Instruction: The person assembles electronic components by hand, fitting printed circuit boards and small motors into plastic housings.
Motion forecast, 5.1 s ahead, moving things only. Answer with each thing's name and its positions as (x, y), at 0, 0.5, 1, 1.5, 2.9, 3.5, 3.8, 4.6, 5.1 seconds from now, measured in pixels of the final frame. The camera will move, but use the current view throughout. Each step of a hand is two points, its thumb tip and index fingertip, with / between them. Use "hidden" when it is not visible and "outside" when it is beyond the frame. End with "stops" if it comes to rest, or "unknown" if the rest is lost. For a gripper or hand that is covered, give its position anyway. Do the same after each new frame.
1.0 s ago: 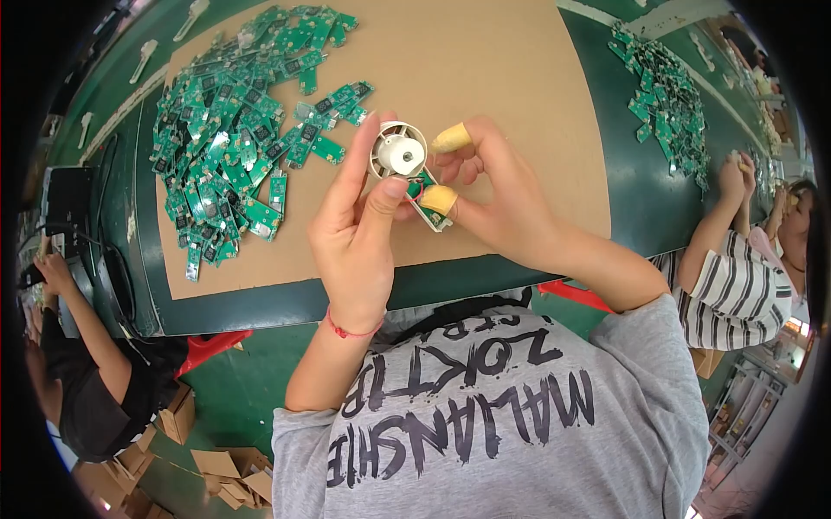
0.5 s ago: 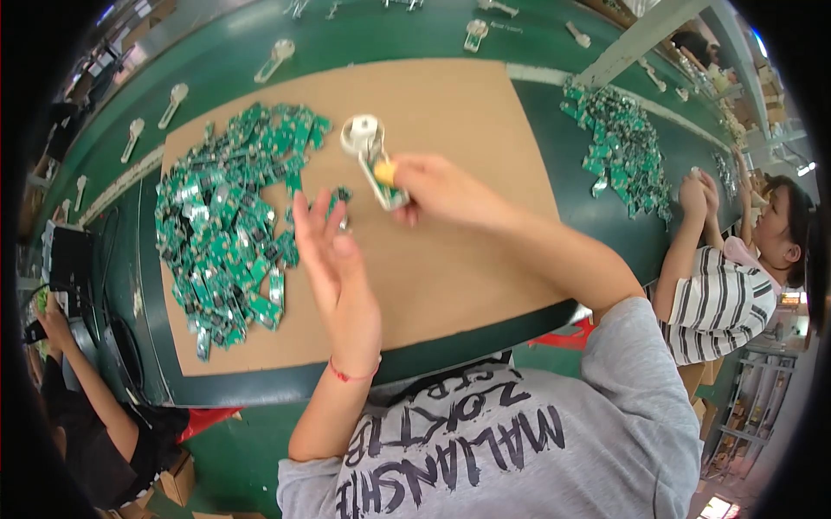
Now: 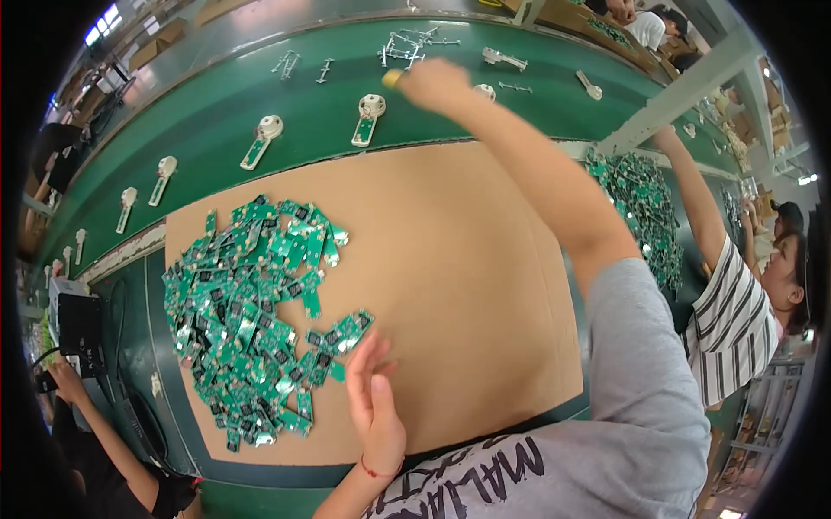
white fan housing with motor and wires: (503, 58) (508, 38) (476, 372) (449, 414) (477, 463) (478, 448) (475, 456) (469, 468) (471, 469)
small green circuit board: (336, 371) (336, 371) (336, 371) (336, 371) (417, 439) (433, 416) (421, 438) (423, 441) (432, 438)
left hand: (380, 375)/(368, 339) (411, 389)/(415, 367) (453, 412)/(449, 403) (434, 408)/(426, 402) (417, 438)/(380, 407) (435, 421)/(433, 396) (427, 424)/(428, 418) (423, 425)/(425, 428) (414, 424)/(430, 434)
right hand: (400, 82)/(419, 79) (492, 46)/(496, 34) (488, 374)/(465, 337) (457, 391)/(445, 387) (457, 436)/(450, 439) (461, 423)/(453, 430) (458, 429)/(449, 436) (455, 437)/(447, 450) (461, 436)/(451, 450)

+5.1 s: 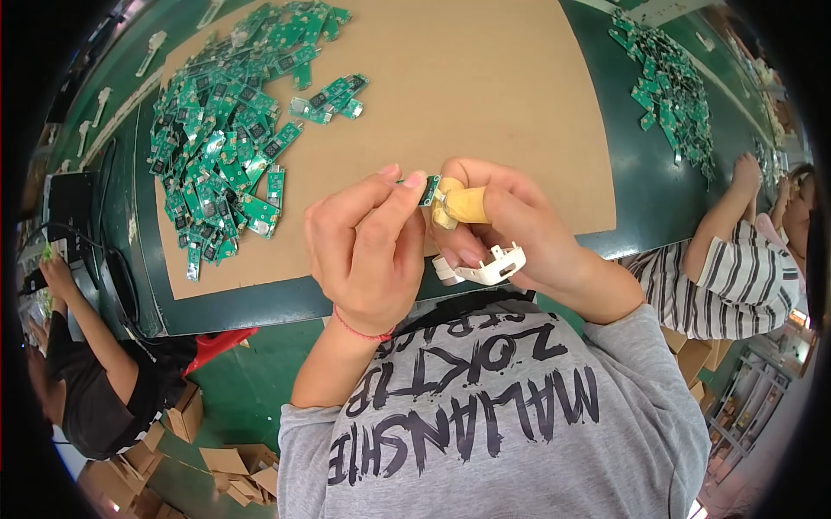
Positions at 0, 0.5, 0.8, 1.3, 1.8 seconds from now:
white fan housing with motor and wires: (478, 269) (465, 270) (461, 268) (445, 215) (395, 180)
small green circuit board: (423, 192) (423, 192) (425, 192) (432, 176) (468, 160)
left hand: (403, 196)/(420, 175) (409, 202)/(418, 177) (404, 205)/(419, 182) (414, 194)/(378, 147) (377, 162)/(364, 119)
right hand: (464, 198)/(449, 219) (450, 194)/(441, 218) (444, 196)/(439, 217) (451, 178)/(444, 161) (478, 159)/(460, 141)

